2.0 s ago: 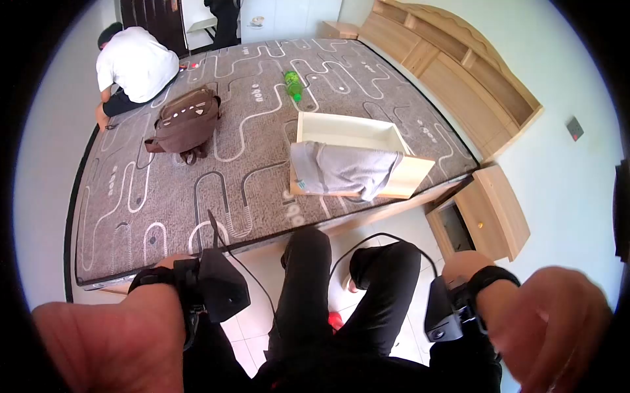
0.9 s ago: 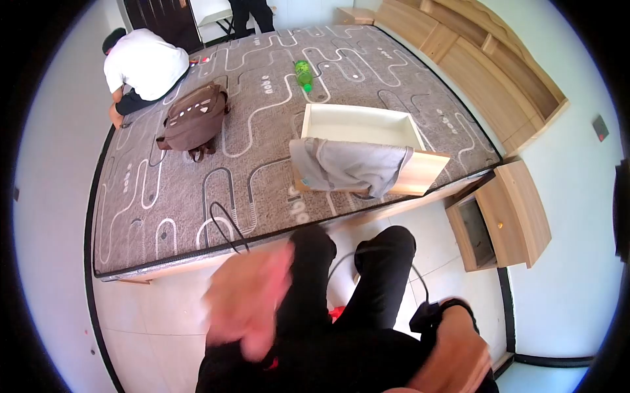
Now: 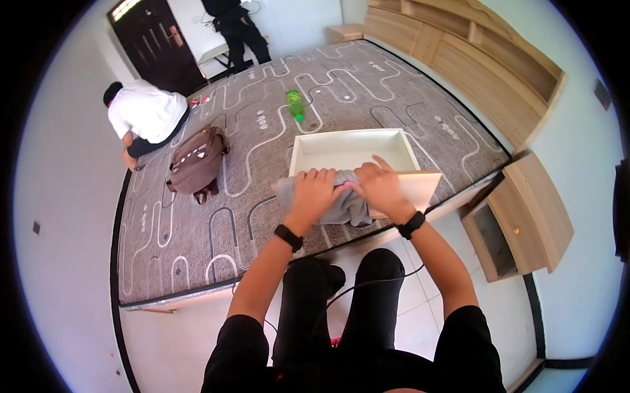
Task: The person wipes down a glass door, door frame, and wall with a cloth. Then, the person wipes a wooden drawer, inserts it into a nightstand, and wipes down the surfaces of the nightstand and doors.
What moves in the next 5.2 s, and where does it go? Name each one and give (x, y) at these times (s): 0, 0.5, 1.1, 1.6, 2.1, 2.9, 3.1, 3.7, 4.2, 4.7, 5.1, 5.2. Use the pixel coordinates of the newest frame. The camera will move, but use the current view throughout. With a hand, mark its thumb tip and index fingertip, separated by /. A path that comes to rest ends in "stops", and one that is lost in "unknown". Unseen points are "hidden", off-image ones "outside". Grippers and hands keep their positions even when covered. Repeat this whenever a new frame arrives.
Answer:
gray cloth: (337, 199) (381, 197) (291, 191) (227, 231) (235, 229) stops
wooden drawer with yellow knob: (359, 169) (355, 174) (361, 180) (350, 179) (358, 183) (357, 207) (359, 200) (362, 191) (372, 194) (470, 246) (488, 287) (488, 285)
left hand: (344, 186)/(333, 173) (371, 186)/(364, 174) (240, 168)/(243, 168) (255, 235)/(252, 230) (288, 220)/(288, 204) (288, 260)/(288, 246) (282, 254)/(285, 245) (269, 205)/(280, 197) (276, 173)/(285, 179) (436, 165)/(431, 177) (487, 213)/(478, 220) (487, 217)/(479, 224)
right hand: (348, 186)/(361, 174) (404, 170)/(413, 168) (342, 185)/(343, 168) (373, 190)/(376, 174) (392, 243)/(388, 228) (437, 254)/(443, 247) (441, 247)/(439, 243) (446, 226)/(440, 227) (446, 204)/(437, 210) (506, 305)/(496, 307) (524, 327)/(514, 328) (522, 324)/(513, 324)

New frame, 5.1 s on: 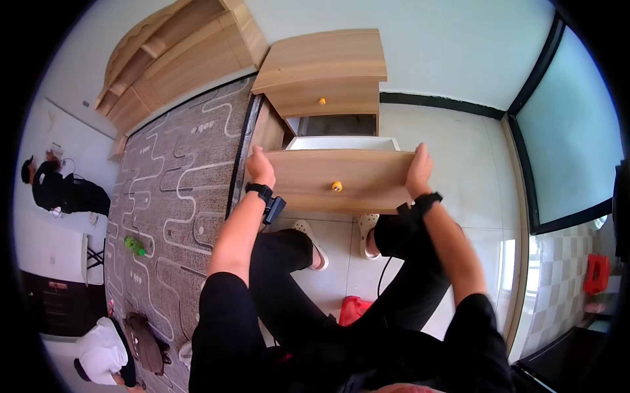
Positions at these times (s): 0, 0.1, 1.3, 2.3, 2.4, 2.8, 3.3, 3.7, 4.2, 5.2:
wooden drawer with yellow knob: (339, 174) (341, 167) (315, 139) (318, 130) (319, 132) (319, 133) (318, 134) (324, 143) (324, 143) (324, 128)
left hand: (256, 145)/(264, 154) (265, 143)/(273, 152) (260, 141)/(265, 147) (260, 133)/(265, 136) (261, 136)/(265, 140) (257, 140)/(261, 140) (305, 152)/(293, 134) (299, 146)/(304, 151) (301, 158)/(309, 168) (285, 132)/(294, 139)
right hand: (423, 143)/(417, 157) (420, 142)/(414, 153) (390, 125)/(384, 131) (386, 124)/(380, 130) (385, 124)/(379, 131) (384, 124)/(377, 130) (385, 131)/(377, 135) (390, 143)/(394, 148) (362, 152)/(366, 157) (357, 132)/(357, 134)

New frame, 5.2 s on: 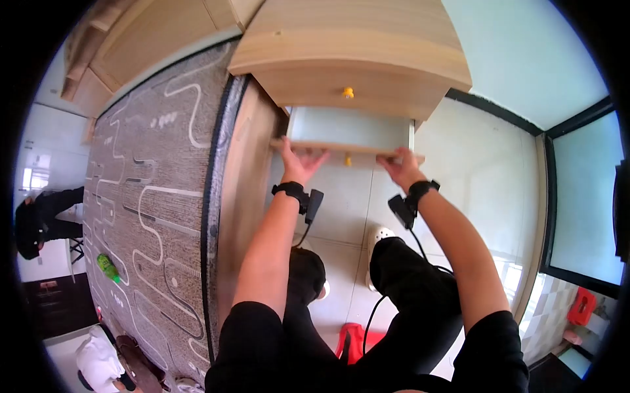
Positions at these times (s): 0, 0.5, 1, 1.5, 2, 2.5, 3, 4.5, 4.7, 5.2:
gray cloth: (187, 385) (187, 385) (187, 385) (193, 384) outside (370, 323) (309, 349) (347, 263) (371, 254) (355, 232)
wooden drawer with yellow knob: (349, 138) (349, 124) stops
left hand: (282, 128)/(295, 135) (288, 108)/(299, 111) outside/(142, 380) (204, 383)/(196, 380) outside (303, 366)/(326, 361) (271, 350)/(235, 326) (358, 258)/(330, 173) (375, 286)/(347, 190) (333, 236)/(331, 205)
right hand: (391, 138)/(389, 139) (418, 122)/(412, 118) (283, 156)/(271, 153) outside outside/(197, 376) (360, 265)/(350, 241) (307, 348)/(283, 323) (369, 230)/(355, 196) (375, 217)/(367, 187) (348, 229)/(347, 200)

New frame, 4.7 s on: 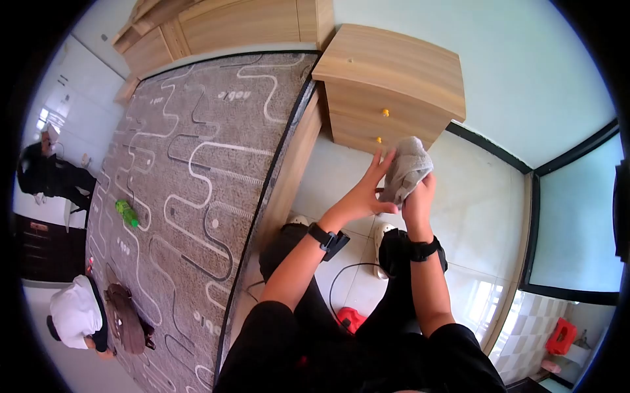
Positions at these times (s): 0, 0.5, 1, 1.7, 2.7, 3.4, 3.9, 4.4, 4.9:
gray cloth: (407, 169) (400, 171) (393, 191) (403, 185) (378, 127) (368, 128) (369, 122) (369, 133) (390, 107)
wooden drawer with yellow knob: (386, 112) (386, 112) (386, 112) (386, 112) (386, 112) (372, 107) (374, 107) (381, 113) (383, 107)
left hand: (402, 204)/(394, 149) (378, 180)/(382, 160) (375, 189)/(380, 155) (407, 211)/(407, 177) (365, 131)/(366, 123) (362, 133)/(364, 128) (364, 128)/(365, 127) (362, 140)/(363, 137) (370, 107)/(371, 103)
right hand: (407, 158)/(404, 149) (391, 169)/(391, 157) (388, 190)/(391, 185) (424, 170)/(406, 163) (383, 117)/(385, 110) (377, 115)/(378, 111) (378, 113)/(379, 102) (377, 127)/(379, 119) (401, 111)/(408, 104)

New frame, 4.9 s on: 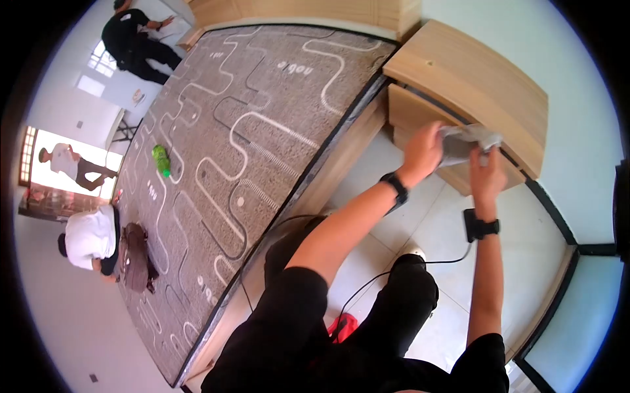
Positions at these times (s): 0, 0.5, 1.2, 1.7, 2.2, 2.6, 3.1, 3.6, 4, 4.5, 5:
gray cloth: (463, 143) (462, 139) (456, 160) (454, 154) (442, 153) (441, 153) (438, 136) (465, 136) (407, 242) (375, 235) (387, 218)
wooden drawer with yellow knob: (455, 136) (449, 139) (447, 146) (445, 145) (446, 147) (444, 148) (445, 142) (454, 147) (449, 169) stops
left hand: (439, 131)/(443, 127) (448, 125)/(450, 123) (438, 143)/(441, 139) (443, 133)/(446, 132) (449, 156)/(458, 143) (450, 156)/(461, 146) (459, 139)/(469, 129) (447, 164)/(463, 146) (410, 226)/(424, 195) (383, 251)/(387, 211) (360, 180)/(360, 154)
right hand: (474, 146)/(483, 141) (465, 145)/(480, 128) (453, 168)/(472, 151) (444, 166)/(463, 142) (450, 164)/(463, 144) (453, 160)/(466, 145) (465, 138)/(476, 124) (462, 157)/(472, 137) (426, 224)/(429, 200) (388, 237)/(381, 222) (423, 203)/(418, 184)

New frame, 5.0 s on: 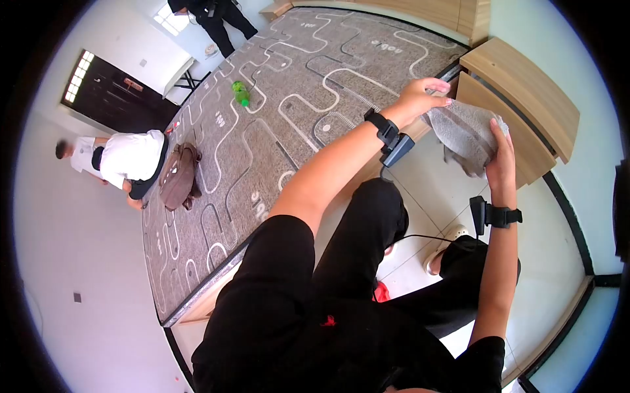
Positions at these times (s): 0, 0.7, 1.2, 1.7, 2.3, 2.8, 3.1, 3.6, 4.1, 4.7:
gray cloth: (466, 135) (467, 151) (451, 151) (467, 161) (473, 195) (480, 178) (472, 169) (472, 157) (501, 88) (515, 91)
left hand: (450, 101)/(450, 88) (449, 126)/(460, 118) (433, 141)/(458, 137) (427, 146)/(434, 140) (467, 207)/(480, 187) (475, 143)/(477, 165) (482, 152)/(488, 159) (438, 124)/(439, 132) (474, 61)/(471, 72) (509, 81)/(509, 75)
right hand: (493, 117)/(488, 113) (488, 149)/(474, 142) (466, 181)/(463, 160) (516, 156)/(514, 158) (488, 196)/(488, 182) (508, 160)/(510, 153) (491, 165)/(473, 162) (514, 169)/(514, 169) (532, 79)/(537, 82) (512, 101)/(525, 91)

